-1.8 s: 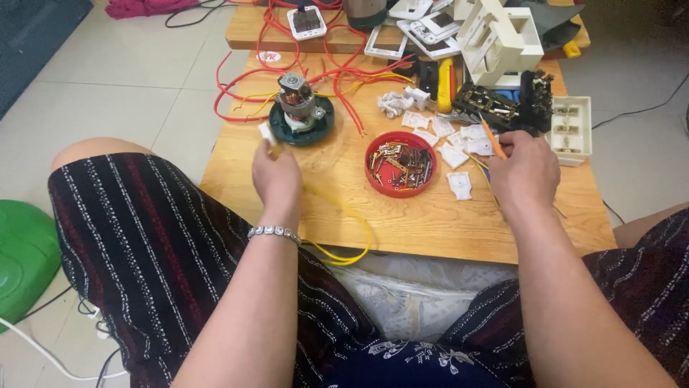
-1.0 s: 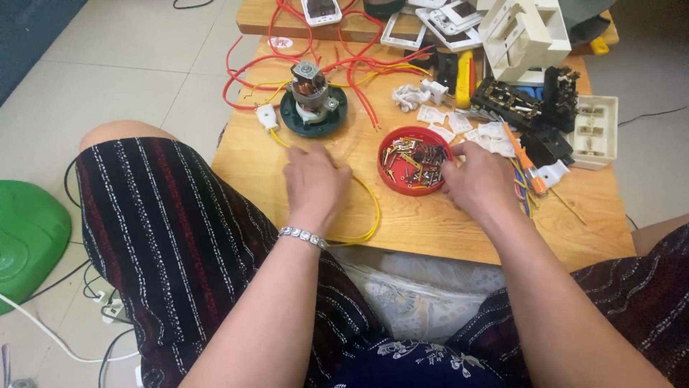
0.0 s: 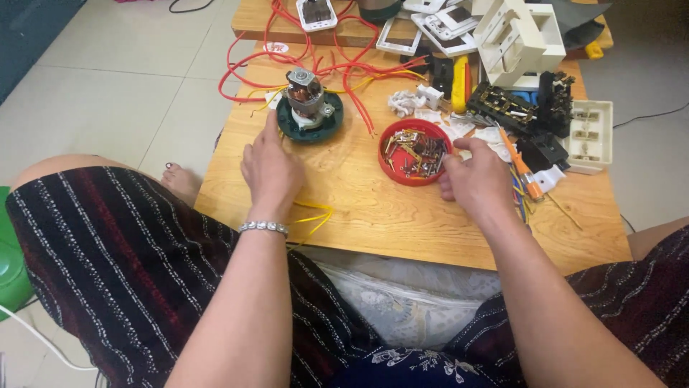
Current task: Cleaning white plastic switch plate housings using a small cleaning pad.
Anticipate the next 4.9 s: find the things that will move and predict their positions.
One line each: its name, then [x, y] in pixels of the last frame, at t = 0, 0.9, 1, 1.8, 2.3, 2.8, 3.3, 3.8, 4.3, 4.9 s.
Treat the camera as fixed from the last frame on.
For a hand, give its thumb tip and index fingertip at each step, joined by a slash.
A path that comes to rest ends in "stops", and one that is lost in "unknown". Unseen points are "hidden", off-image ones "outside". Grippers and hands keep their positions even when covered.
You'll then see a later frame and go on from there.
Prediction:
yellow wire with white plug: [295, 203] [217, 158] [214, 156] [220, 175] stops
red dish of metal parts: [416, 153] [408, 151] [408, 152] [408, 130] [386, 120] stops
cream plastic switch housing: [510, 40] [510, 40] [510, 40] [510, 40] [510, 40] [516, 39] [426, 128] [394, 190] [399, 197] [400, 178]
crumpled white cleaning pad: [403, 102] [403, 102] [403, 102] [403, 102] [403, 102] [403, 102] [403, 102] [403, 102] [390, 98] [488, 124]
left hand: [285, 160]/[273, 114] [256, 187]/[246, 165] [247, 181]/[240, 165] [264, 130]/[247, 118] [261, 117]/[263, 122] [325, 82]/[305, 31] [398, 169]/[367, 73] [369, 211]/[358, 168] [376, 227]/[369, 169] [389, 211]/[356, 163]
right hand: [446, 164]/[451, 152] [423, 162]/[438, 144] [422, 163]/[437, 144] [426, 167]/[431, 151] [522, 76]/[556, 63] [537, 62]/[550, 58] [480, 106]/[461, 116] [413, 108]/[408, 99] [395, 105]/[396, 93] [489, 121]/[495, 113]

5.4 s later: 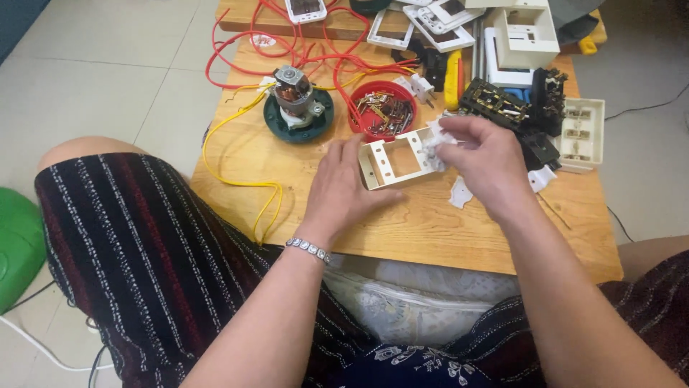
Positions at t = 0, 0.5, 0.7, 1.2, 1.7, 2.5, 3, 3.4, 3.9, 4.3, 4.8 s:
crumpled white cleaning pad: [439, 145] [429, 143] [420, 125] [416, 126] [432, 146] [421, 129] [413, 133] [393, 127] [391, 152] [393, 173] [398, 176]
left hand: [407, 200]/[363, 134] [405, 191]/[375, 140] [406, 192]/[378, 142] [401, 191]/[374, 139] [404, 190]/[376, 141] [402, 191]/[376, 141] [403, 192]/[376, 142] [405, 189]/[376, 140] [406, 188]/[373, 145] [406, 183]/[373, 143] [407, 189]/[372, 143]
right hand: [438, 152]/[442, 125] [427, 153]/[430, 145] [420, 134]/[424, 122] [421, 129]/[422, 123] [436, 142]/[437, 143] [418, 133]/[423, 126] [417, 136]/[420, 131] [397, 128]/[398, 123] [392, 158]/[395, 157] [399, 177]/[403, 174] [402, 181]/[406, 177]

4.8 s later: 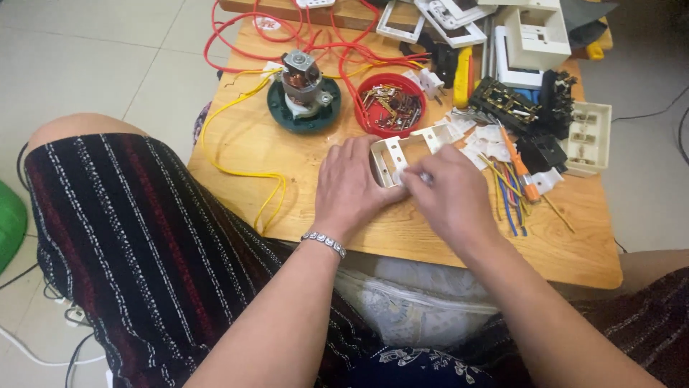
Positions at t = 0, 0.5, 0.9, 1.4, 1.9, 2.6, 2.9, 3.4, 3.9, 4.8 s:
crumpled white cleaning pad: [407, 176] [408, 187] [433, 169] [472, 156] [445, 153] [450, 162] [428, 126] [421, 176] [402, 159] [401, 152]
right hand: [408, 181]/[411, 176] [400, 191]/[402, 186] [434, 174]/[436, 177] [472, 155]/[476, 155] [438, 158]/[440, 147] [442, 164]/[444, 159] [429, 130]/[430, 127] [420, 179]/[421, 174] [397, 164]/[399, 159] [397, 157]/[400, 154]

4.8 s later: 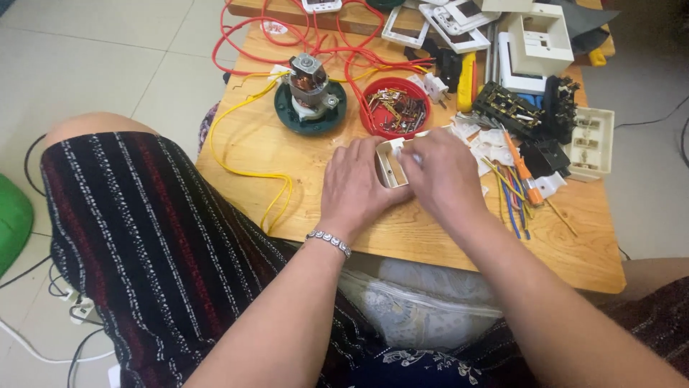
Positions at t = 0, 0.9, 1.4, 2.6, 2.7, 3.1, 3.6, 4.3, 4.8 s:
cream plastic switch housing: [407, 158] [418, 158] [419, 157] [421, 150] [426, 144] [422, 156] [423, 153] [419, 153] [427, 155]
crumpled white cleaning pad: [407, 154] [449, 171] [429, 181] [429, 151] [399, 155] [442, 140] [457, 141] [428, 154] [466, 127]
left hand: [417, 191]/[383, 143] [415, 191]/[381, 144] [416, 192]/[384, 144] [414, 184]/[397, 155] [404, 179]/[392, 158] [412, 181]/[396, 156] stops
right hand: [403, 159]/[405, 156] [445, 175]/[449, 172] [422, 184]/[426, 182] [422, 156]/[427, 150] [394, 161]/[400, 156] [440, 150]/[444, 146] [456, 148]/[462, 146] [422, 155]/[424, 152] [473, 130]/[479, 128]

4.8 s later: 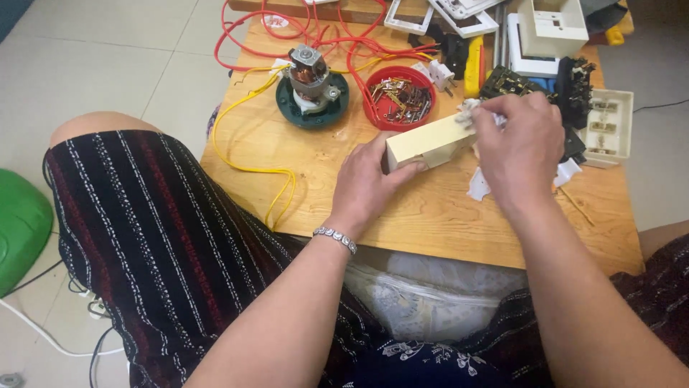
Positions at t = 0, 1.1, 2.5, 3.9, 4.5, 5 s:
cream plastic switch housing: [431, 144] [416, 147] [428, 147] stops
crumpled white cleaning pad: [472, 114] [417, 135] [454, 113] [435, 127] [466, 117] [457, 128]
right hand: [478, 117]/[485, 115] [413, 133]/[417, 124] [460, 120]/[471, 86] [438, 128]/[444, 120] [478, 114]/[462, 96] [452, 130]/[450, 120]

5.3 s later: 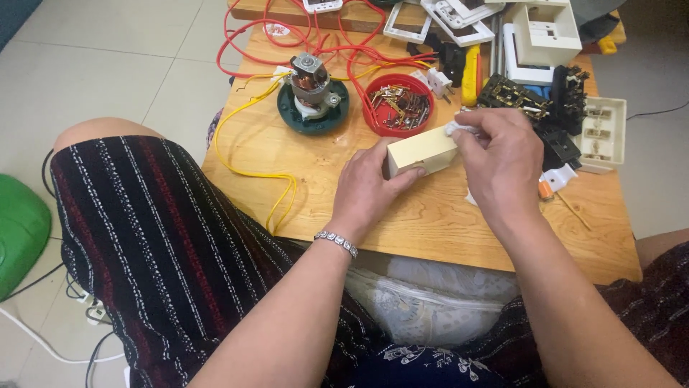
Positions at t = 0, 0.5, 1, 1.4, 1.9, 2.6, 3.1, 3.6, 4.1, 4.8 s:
crumpled white cleaning pad: [456, 128] [438, 132] [391, 148] [429, 134] [463, 122] [464, 127] [463, 132] [473, 127] [436, 150] [464, 134]
right hand: [458, 136]/[457, 120] [443, 136]/[441, 130] [397, 149]/[396, 143] [435, 139]/[434, 132] [467, 125]/[467, 121] [472, 120]/[469, 114] [452, 140]/[465, 129] [466, 132]/[471, 121] [427, 153]/[428, 144] [456, 135]/[461, 127]

